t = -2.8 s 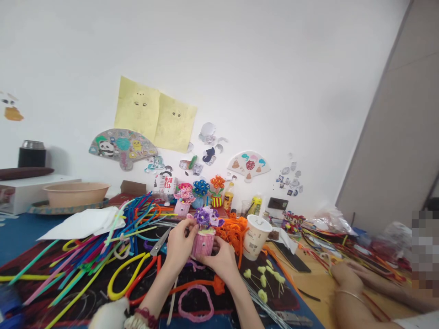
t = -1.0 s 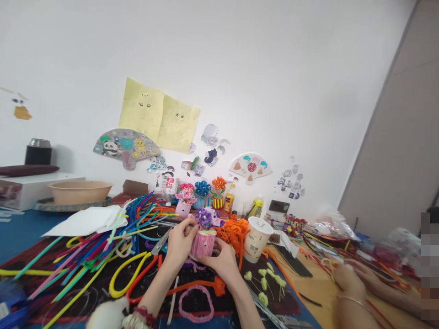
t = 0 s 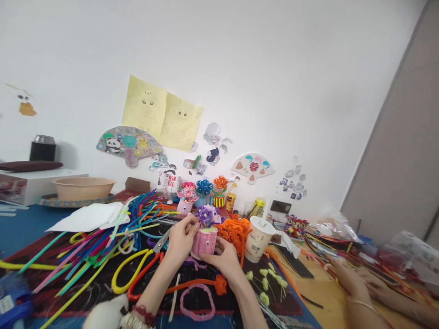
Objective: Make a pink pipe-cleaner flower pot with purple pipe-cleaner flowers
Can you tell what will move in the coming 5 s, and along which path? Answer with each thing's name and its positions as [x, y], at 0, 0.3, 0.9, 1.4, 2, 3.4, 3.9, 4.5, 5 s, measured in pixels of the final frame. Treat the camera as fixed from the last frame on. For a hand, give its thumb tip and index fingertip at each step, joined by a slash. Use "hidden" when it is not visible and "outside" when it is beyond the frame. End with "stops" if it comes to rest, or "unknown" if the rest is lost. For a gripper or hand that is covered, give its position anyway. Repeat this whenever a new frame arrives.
left hand: [199, 226]/[198, 229] [198, 224]/[197, 227] [198, 222]/[198, 225] [198, 225]/[198, 227] [199, 224]/[198, 225] [197, 236]/[202, 231] stops
right hand: [200, 256]/[205, 238] [201, 256]/[206, 236] [202, 257]/[208, 235] [202, 258]/[207, 235] [201, 258]/[207, 236] [213, 259]/[220, 240] [205, 238]/[205, 239] [204, 233]/[206, 238] [203, 234]/[205, 241]

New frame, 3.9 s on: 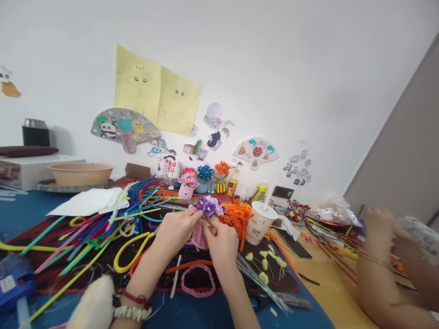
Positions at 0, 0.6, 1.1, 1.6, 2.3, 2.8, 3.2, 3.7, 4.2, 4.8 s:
pink pipe-cleaner pot with purple flowers: [204, 225] [202, 224] [205, 220] [205, 221] [205, 222] [205, 222] [206, 223] [207, 221] [211, 219] [208, 185]
left hand: [195, 220]/[199, 220] [196, 220]/[201, 216] [195, 220]/[203, 216] [198, 220]/[201, 215] [200, 216]/[200, 217] [199, 216]/[201, 216] [196, 212]/[199, 211] [195, 219]/[196, 221] [193, 212]/[193, 222] [203, 209]/[196, 190]
right hand: [204, 223]/[204, 223] [203, 218]/[205, 223] [202, 218]/[204, 225] [204, 219]/[205, 228] [204, 219]/[204, 225] [203, 218]/[203, 226] [216, 228]/[224, 228] [200, 236]/[209, 219] [205, 228]/[218, 215] [201, 195]/[217, 184]

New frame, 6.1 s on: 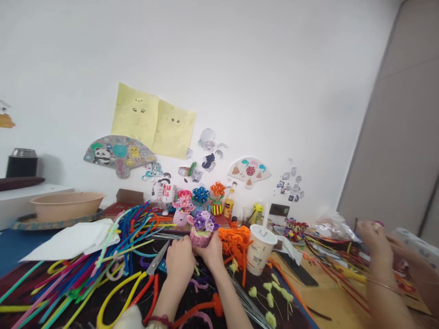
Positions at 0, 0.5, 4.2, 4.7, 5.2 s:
purple and pink pipe-cleaner piece: [198, 284] [198, 284] [198, 284] [198, 284] [195, 253]
left hand: [184, 250]/[188, 246] [186, 260]/[191, 265] unknown

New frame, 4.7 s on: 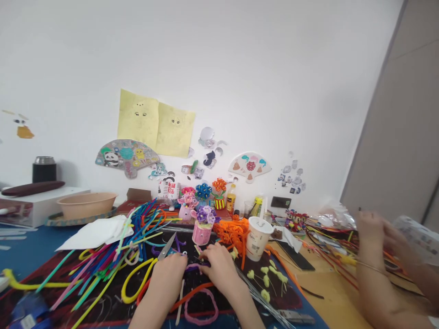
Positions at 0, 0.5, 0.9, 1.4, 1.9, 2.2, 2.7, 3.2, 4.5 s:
purple and pink pipe-cleaner piece: [195, 266] [196, 243] [202, 242] [204, 245] [201, 244] [204, 242] [203, 249] [205, 239] [211, 244]
left hand: [176, 270]/[184, 271] [194, 247]/[196, 244] [200, 234]/[197, 236] [203, 237]/[200, 241] [202, 237]/[204, 242] [202, 240]/[205, 247] [205, 240]/[205, 246] [213, 239]/[213, 241] [212, 236]/[210, 248]
right hand: [201, 267]/[200, 263] [204, 244]/[203, 247] [205, 237]/[206, 246] [202, 242]/[202, 244] [207, 237]/[205, 238] [207, 239]/[206, 241] [209, 239]/[208, 241] [214, 230]/[214, 234] [222, 232]/[222, 238]

